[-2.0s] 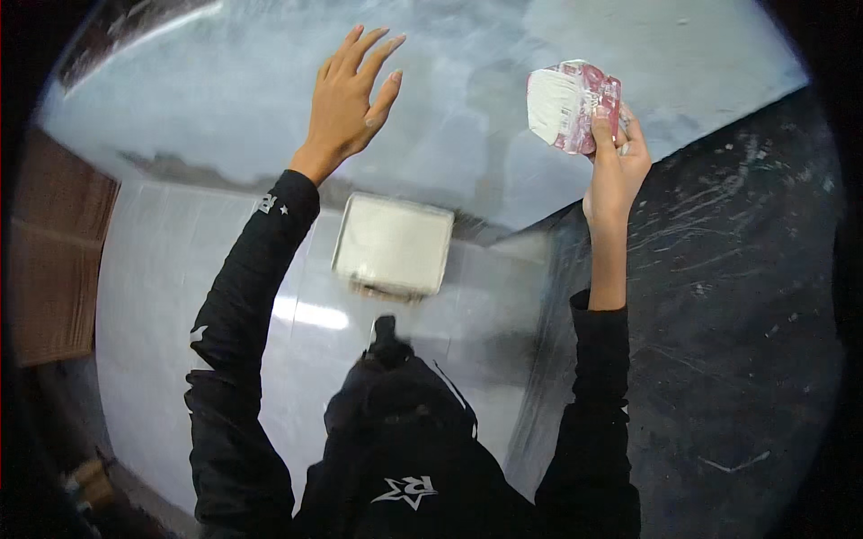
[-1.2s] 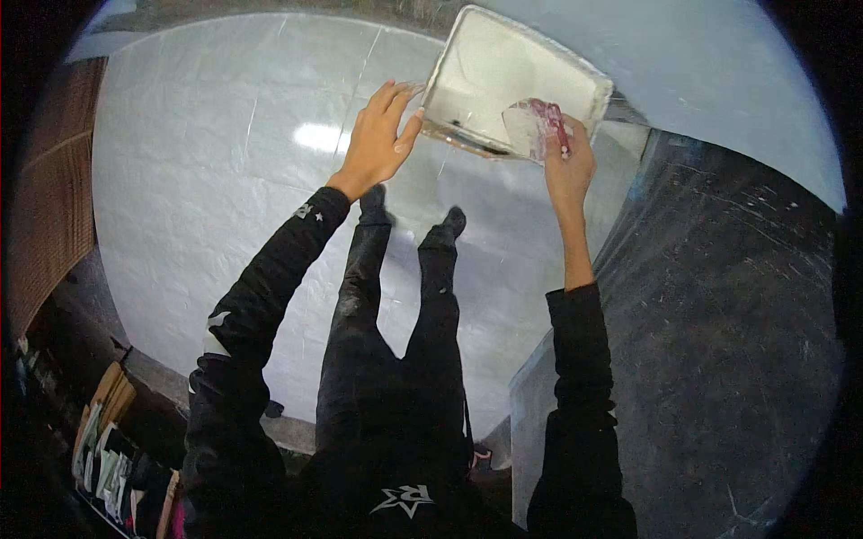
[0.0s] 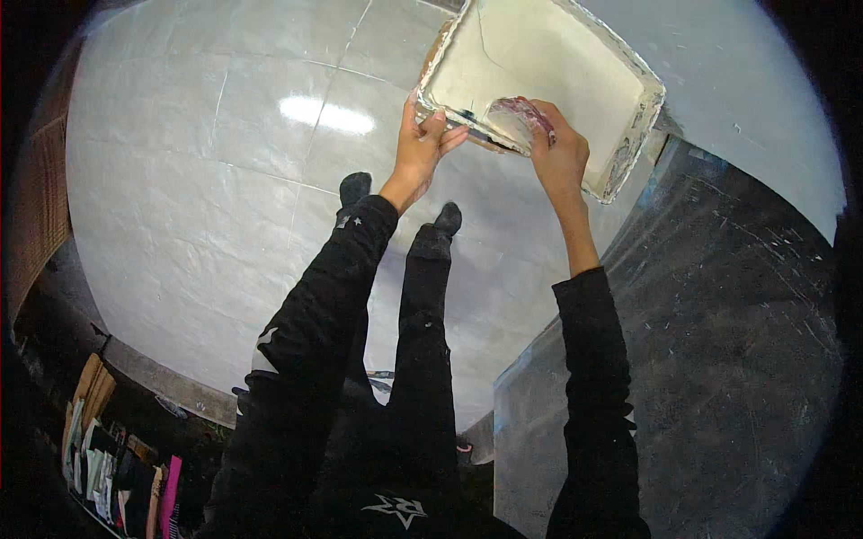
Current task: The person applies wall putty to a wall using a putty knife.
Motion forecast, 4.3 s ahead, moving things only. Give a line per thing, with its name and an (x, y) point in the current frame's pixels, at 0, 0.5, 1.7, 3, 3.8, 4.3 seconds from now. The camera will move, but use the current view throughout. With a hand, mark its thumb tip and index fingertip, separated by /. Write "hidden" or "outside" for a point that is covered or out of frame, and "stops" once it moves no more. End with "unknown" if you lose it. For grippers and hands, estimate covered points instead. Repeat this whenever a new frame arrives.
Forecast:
red plastic putty knife: (520, 121) (513, 107) (602, 57) hidden hidden hidden
left hand: (444, 112)/(419, 92) (445, 113)/(423, 96) outside unknown
right hand: (533, 126)/(532, 104) (523, 94)/(517, 77) (647, 104)/(622, 51) unknown

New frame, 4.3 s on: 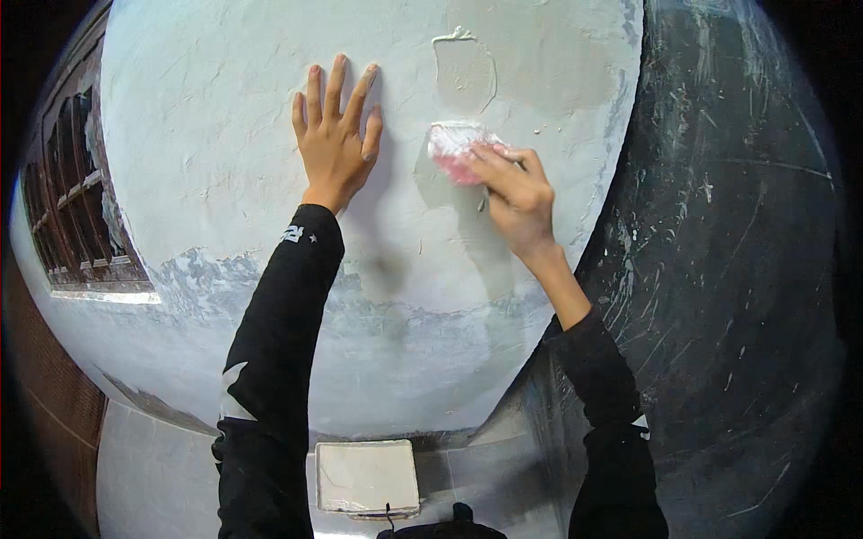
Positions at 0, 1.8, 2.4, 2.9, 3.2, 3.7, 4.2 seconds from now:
red plastic putty knife: (462, 151) (539, 68) (498, 24) (534, 12) (534, 12) (478, 29) (504, 55)
left hand: (374, 112)/(376, 68) (358, 110)/(369, 64) (355, 112)/(365, 69) (363, 110)/(371, 68) (362, 111)/(370, 69) stops
right hand: (485, 180)/(462, 155) (558, 71)/(572, 52) (531, 26)/(537, 6) (554, 12)/outside (552, 10)/outside (509, 27)/(510, 16) (522, 50)/(541, 34)

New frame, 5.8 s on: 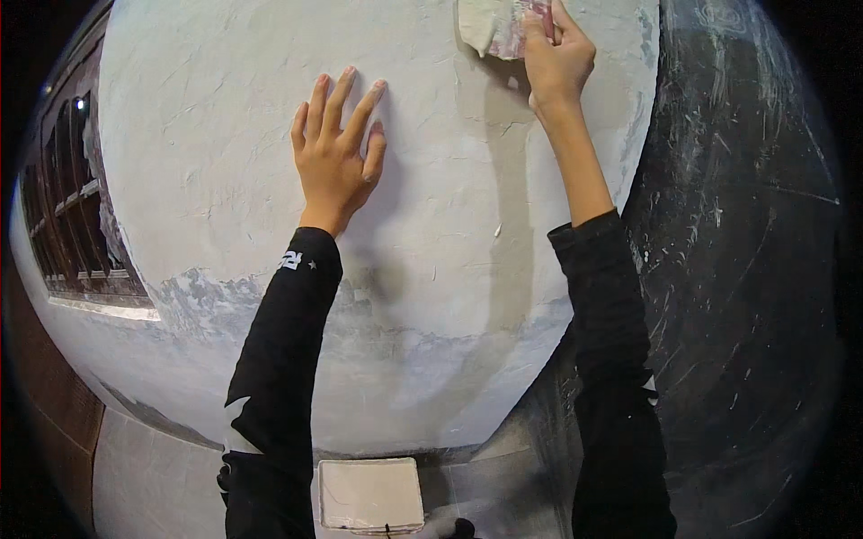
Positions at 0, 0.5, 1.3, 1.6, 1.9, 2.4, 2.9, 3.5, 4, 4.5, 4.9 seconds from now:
red plastic putty knife: (503, 24) (535, 19) (578, 28) (565, 29) (503, 41) (564, 68) (502, 72) (589, 72) (549, 59) (504, 47) (548, 64)
right hand: (532, 18)/(537, 2) (557, 19)/(564, 0) (591, 30)/(594, 14) (589, 34)/(599, 20) (532, 32)/(545, 13) (571, 64)/(587, 46) (540, 67)/(562, 47) (600, 71)/(616, 57) (565, 61)/(583, 46) (543, 49)/(554, 32) (577, 67)/(584, 51)

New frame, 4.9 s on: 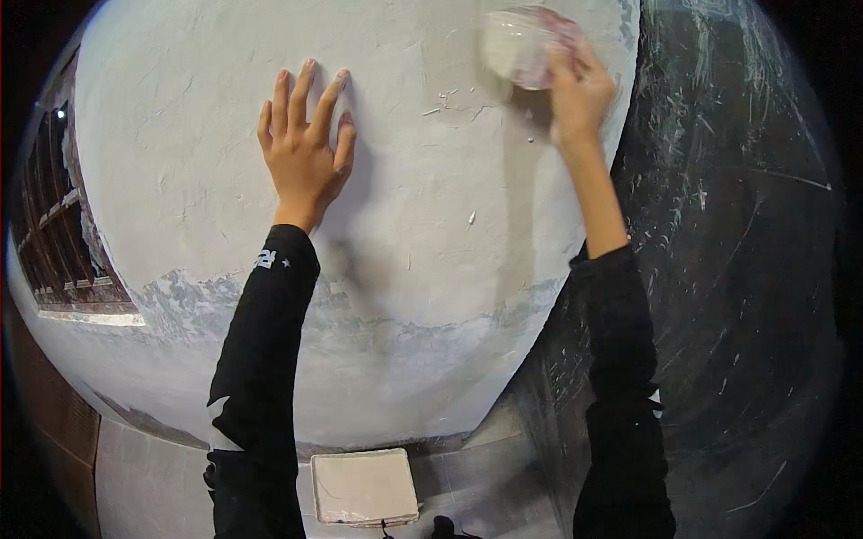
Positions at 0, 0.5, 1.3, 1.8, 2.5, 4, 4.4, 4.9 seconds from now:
red plastic putty knife: (530, 47) (497, 70) (605, 93) (611, 74) (636, 115) (563, 62) (603, 100) (500, 50)
right hand: (559, 49)/(567, 34) (524, 67)/(542, 49) (608, 92)/(628, 79) (617, 77)/(625, 59) (638, 115)/(653, 103) (579, 71)/(589, 55) (613, 101)/(630, 88) (530, 55)/(546, 37)

